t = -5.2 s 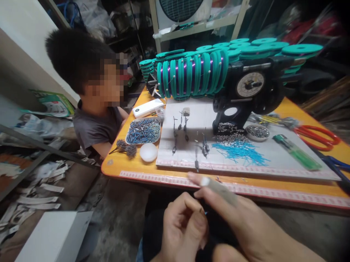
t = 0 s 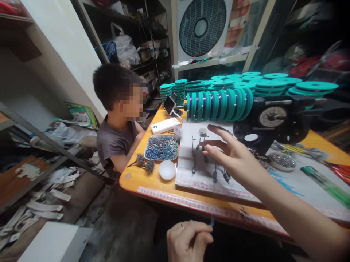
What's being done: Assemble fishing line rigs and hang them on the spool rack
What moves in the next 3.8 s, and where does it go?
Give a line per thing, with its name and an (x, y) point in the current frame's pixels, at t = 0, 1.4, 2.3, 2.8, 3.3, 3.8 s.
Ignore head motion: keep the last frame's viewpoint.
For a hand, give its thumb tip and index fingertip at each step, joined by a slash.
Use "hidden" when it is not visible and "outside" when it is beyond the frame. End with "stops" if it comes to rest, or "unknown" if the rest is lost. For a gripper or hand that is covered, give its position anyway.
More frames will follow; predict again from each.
fishing line rig with dark sinker: (215, 176) (246, 214) (224, 194) (217, 189) (221, 186) (221, 190)
right hand: (205, 144)/(207, 128) (249, 176)/(228, 158) outside (272, 210)/(267, 191) (275, 206)/(272, 198) (278, 239)/(273, 230)

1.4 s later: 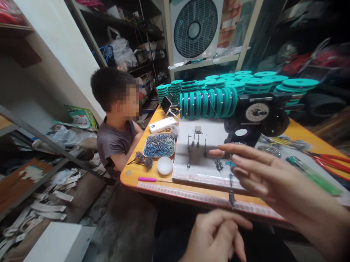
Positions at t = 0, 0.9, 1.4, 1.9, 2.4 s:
fishing line rig with dark sinker: (232, 198) (216, 185) (210, 180) (213, 177) (213, 181)
left hand: (237, 216)/(251, 226) (259, 248)/(260, 248) (227, 227)/(236, 228) (235, 210)/(234, 195) (233, 209)/(235, 220)
right hand: (230, 163)/(217, 151) (276, 250)/(275, 253) (259, 197)/(253, 180) (261, 193)/(258, 186) (260, 219)/(255, 211)

